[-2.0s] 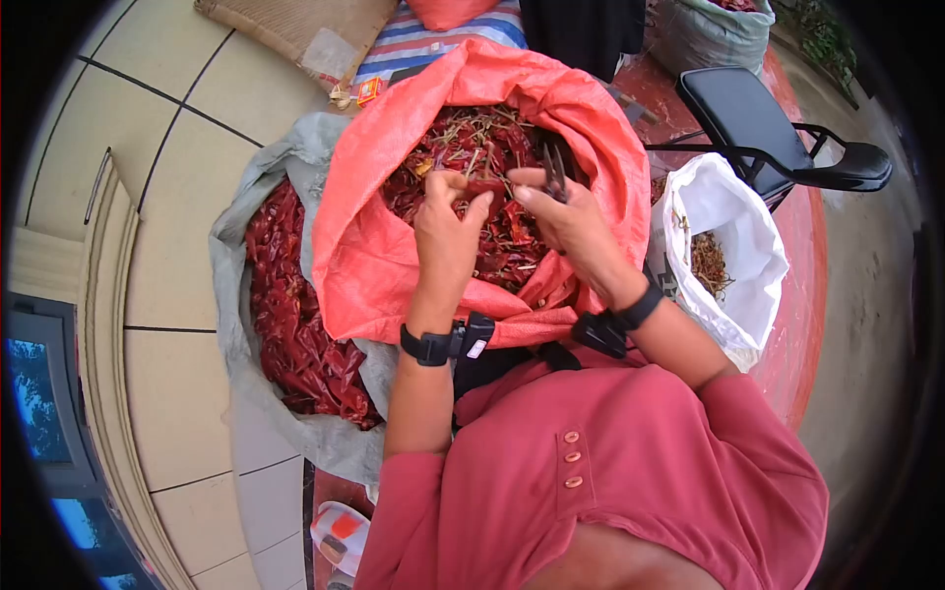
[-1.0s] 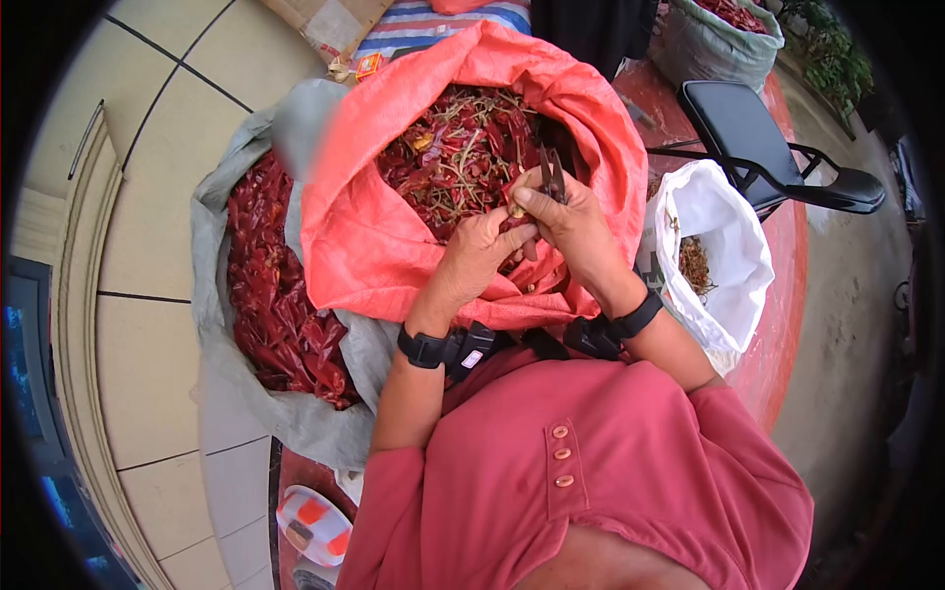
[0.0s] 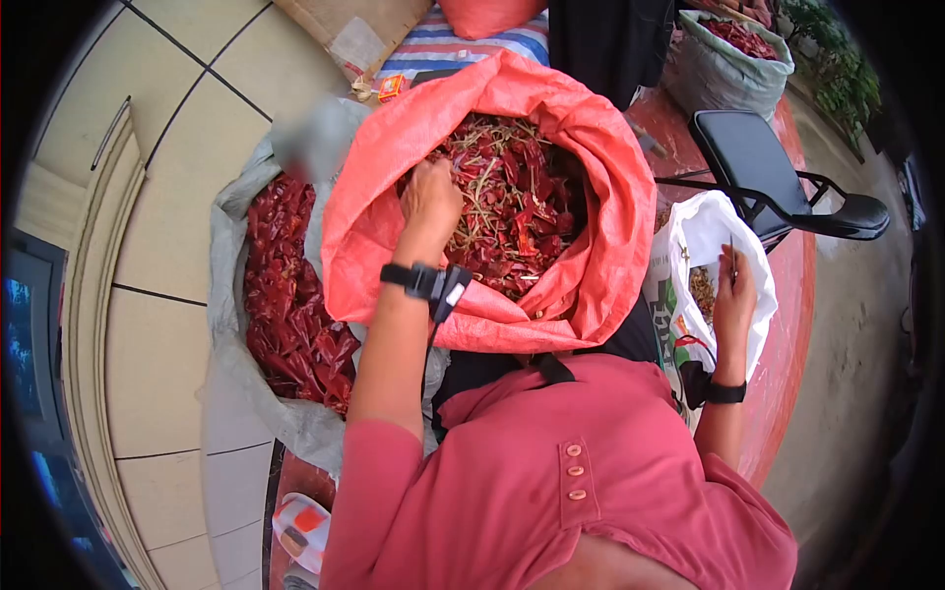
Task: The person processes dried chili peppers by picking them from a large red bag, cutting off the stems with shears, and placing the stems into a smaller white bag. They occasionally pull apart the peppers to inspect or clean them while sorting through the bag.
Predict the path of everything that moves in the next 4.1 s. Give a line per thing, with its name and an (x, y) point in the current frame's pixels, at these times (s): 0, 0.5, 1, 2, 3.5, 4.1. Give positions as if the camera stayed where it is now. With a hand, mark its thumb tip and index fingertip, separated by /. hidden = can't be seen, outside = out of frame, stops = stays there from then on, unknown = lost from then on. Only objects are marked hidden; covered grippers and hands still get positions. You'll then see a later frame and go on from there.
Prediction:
small metal shears: (731, 265) (627, 283) (569, 219) (538, 209) (533, 230) (547, 222)
yellow-blotched dried chili pepper: (453, 176) (464, 185) (505, 206) (511, 217) (481, 241) (506, 258)
left hand: (451, 187)/(445, 171) (466, 201)/(462, 180) (500, 222)/(484, 209) (510, 242)/(499, 217) (483, 240)/(485, 228) (513, 263)/(510, 246)
right hand: (726, 261)/(727, 247) (622, 285)/(619, 274) (544, 238)/(545, 225) (520, 220)/(514, 222) (497, 240)/(494, 224) (509, 231)/(507, 233)

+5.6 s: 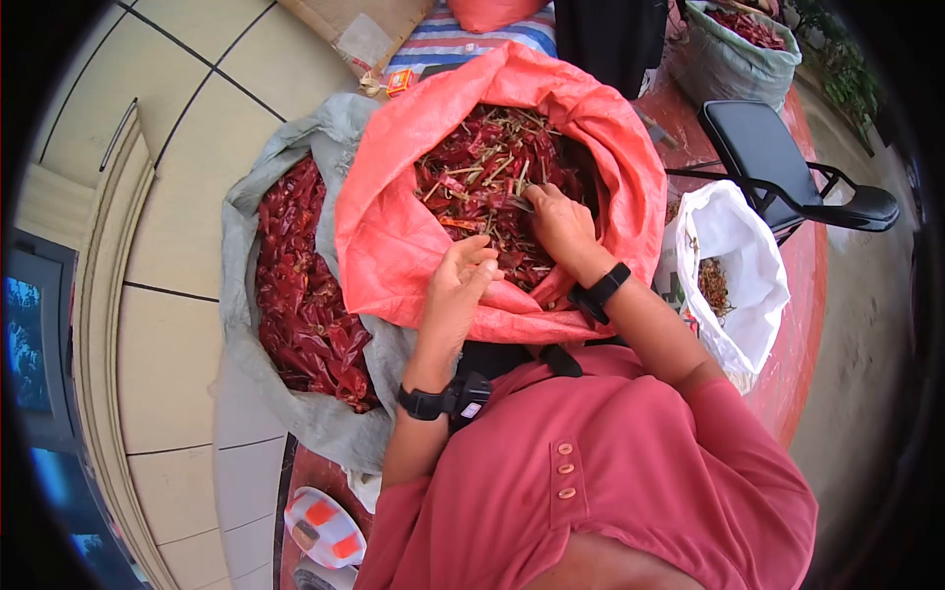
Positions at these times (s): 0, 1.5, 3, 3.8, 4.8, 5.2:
small metal shears: (526, 204) (676, 198) (532, 274) (544, 289) (554, 285) (535, 293)
short dark red chili pepper: hidden (525, 274) (488, 273) (506, 281) (498, 284) (501, 294)
left hand: (493, 263)/(488, 241) (537, 276)/(543, 257) (492, 277)/(490, 263) (513, 286)/(514, 277) (484, 279)/(494, 275) (489, 281)/(501, 278)
right hand: (539, 210)/(529, 199) (647, 190)/(641, 192) (540, 293)/(540, 260) (536, 306)/(539, 280) (545, 302)/(546, 279) (529, 316)/(530, 283)

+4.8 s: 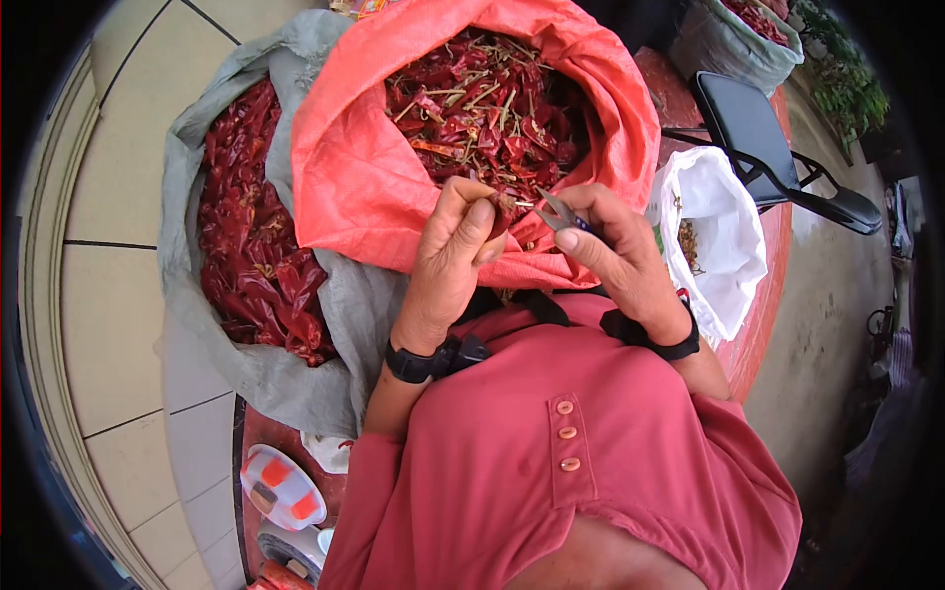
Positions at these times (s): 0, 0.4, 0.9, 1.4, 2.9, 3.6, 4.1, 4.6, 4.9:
small metal shears: (565, 220) (543, 227) (534, 238) (535, 248) (587, 187) (567, 152) (540, 167) (502, 144) (500, 135)
short dark red chili pepper: (499, 212) (502, 224) (505, 243) (513, 251) (445, 154) (409, 158) (418, 188) hidden hidden
orange dried chili pepper: (436, 149) (436, 149) (436, 149) (436, 149) hidden (472, 145) (454, 166) hidden hidden
left hand: (482, 205)/(494, 201) (489, 207)/(502, 206) (501, 233)/(513, 227) (508, 255)/(512, 246) (441, 167)/(441, 144) (438, 138)/(452, 130) (467, 166)/(454, 139) (242, 228)/(190, 200) (393, 219)/(381, 186)
right hand: (558, 237)/(554, 212) (537, 254)/(535, 214) (533, 263)/(530, 228) (530, 274)/(523, 236) (570, 189)/(557, 194) (525, 171)/(526, 148) (515, 183)/(512, 179) (504, 160)/(508, 141) (500, 151)/(501, 126)

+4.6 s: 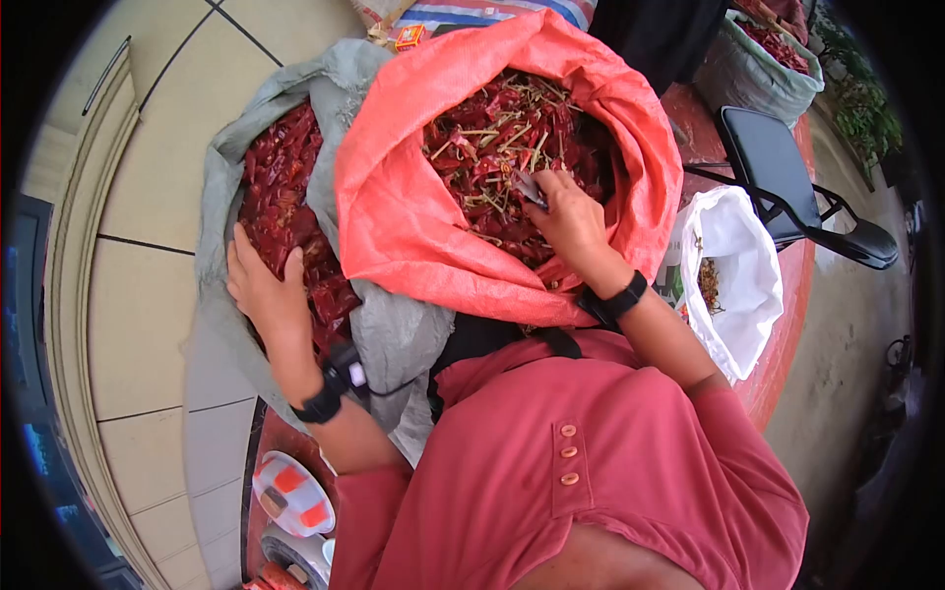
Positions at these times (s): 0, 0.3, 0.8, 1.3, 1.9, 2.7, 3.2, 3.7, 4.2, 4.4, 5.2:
small metal shears: (532, 189) (530, 178) (590, 164) (596, 209) (566, 226) (586, 206) (761, 239) (707, 254) (645, 271) (623, 269) (576, 160)
dried red chili pepper: hidden hidden (546, 162) (528, 211) (530, 229) (544, 267) (455, 266) hidden hidden hidden hidden
left hand: (285, 254)/(236, 224) (429, 262)/(419, 231) (492, 232)/(496, 222) (513, 201)/(514, 173) (540, 233)/(531, 226) (552, 258)/(555, 253) (457, 267)/(458, 234) (491, 238)/(488, 189) (491, 143)/(481, 121) (509, 168)/(494, 151) (535, 187)/(528, 137)
right hand: (533, 204)/(537, 186) (529, 194)/(532, 170) (561, 167)/(563, 162) (552, 222)/(542, 202) (532, 215)/(530, 207) (565, 208)/(549, 215) (754, 230)/(752, 214) (723, 244)/(719, 228) (652, 282)/(645, 262) (634, 281)/(626, 263) (541, 163)/(541, 162)

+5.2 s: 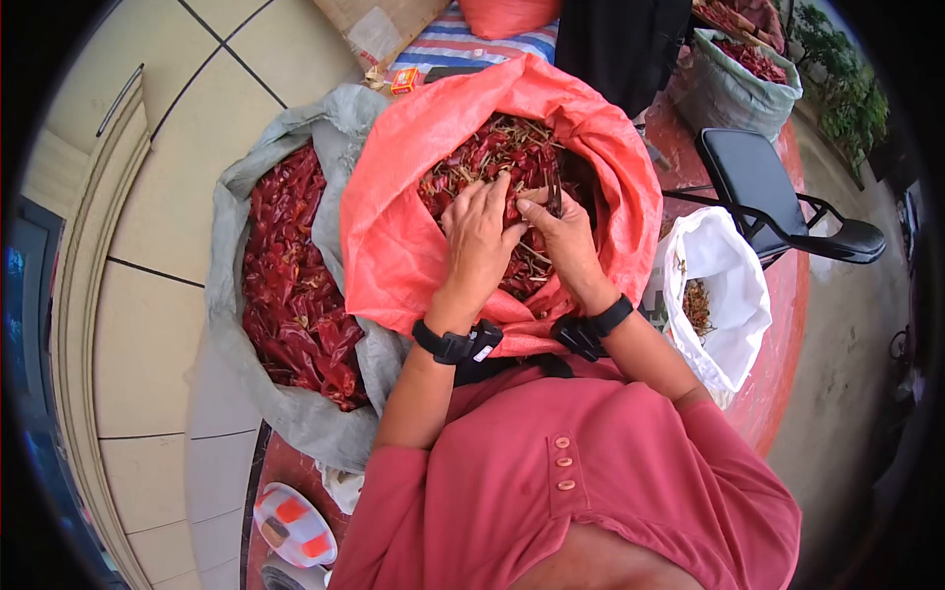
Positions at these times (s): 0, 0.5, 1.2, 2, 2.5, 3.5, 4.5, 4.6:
small metal shears: (554, 196) (542, 215) (564, 219) (746, 284) (579, 240) (585, 242) (733, 283) (725, 286)
dried red chili pepper: (512, 206) (516, 221) (533, 249) (480, 219) (488, 238) hidden hidden hidden
dried red chili pepper: hidden hidden hidden hidden (478, 191) (533, 249) (451, 219) (459, 201)
left hand: (518, 223)/(510, 178) (538, 234)/(526, 200) (542, 255)/(532, 261) (482, 223)/(475, 201) (481, 193)/(490, 187) (559, 251)/(546, 220) (465, 224)/(456, 218) (467, 209)/(459, 205)
right hand: (522, 201)/(522, 200) (528, 216)/(527, 203) (538, 222)/(537, 229) (738, 275)/(741, 256) (554, 254)/(546, 249) (555, 233)/(555, 221) (721, 290)/(730, 277) (716, 289)/(724, 279)

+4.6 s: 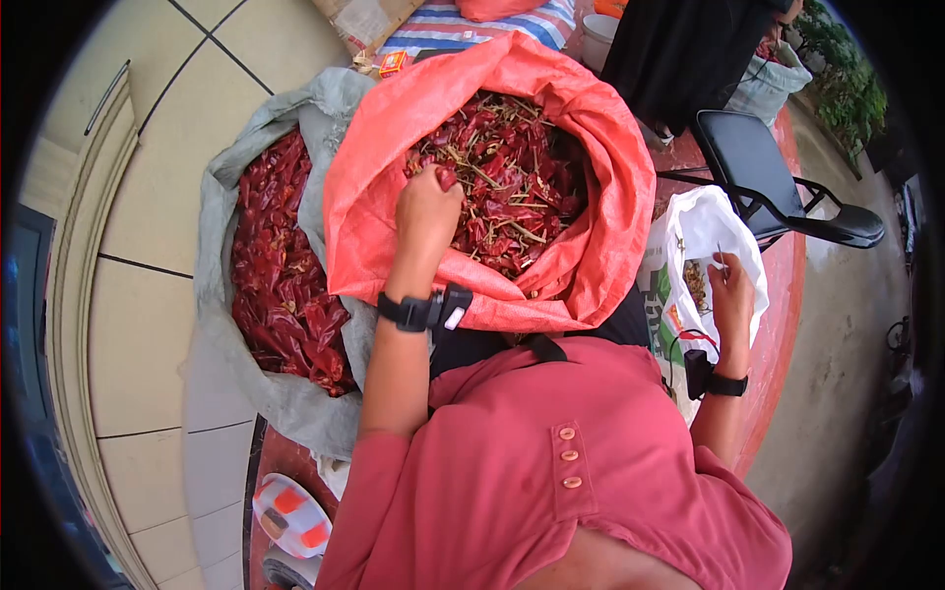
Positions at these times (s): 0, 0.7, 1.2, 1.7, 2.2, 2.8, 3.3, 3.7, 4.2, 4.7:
small metal shears: (722, 265) (605, 243) (574, 203) (537, 178) (517, 184) (604, 142) (572, 154) (573, 166) (785, 228) (656, 217)
dried red chili pepper: (444, 178) (425, 154) (452, 197) hidden hidden hidden hidden hidden hidden hidden
dried red chili pepper: hidden (470, 140) (488, 194) hidden hidden hidden hidden hidden hidden hidden
long-stemmed red chili pepper: hidden hidden hidden hidden hidden (503, 154) (481, 184) (494, 218) hidden hidden
left hand: (453, 186)/(445, 182) (452, 143)/(448, 140) (453, 195)/(459, 177) (266, 251)/(218, 241) (499, 264)/(505, 251) (471, 231)/(467, 214) (472, 200)/(472, 180) (481, 211)/(492, 197) (499, 223)/(491, 199) (515, 216)/(501, 187)
right hand: (713, 268)/(720, 258) (587, 246)/(584, 230) (538, 203)/(530, 192) (529, 180)/(532, 164) (505, 194)/(511, 185) (562, 140)/(564, 132) (533, 163)/(535, 154) (539, 171)/(536, 159) (760, 219)/(761, 208) (631, 218)/(625, 209)

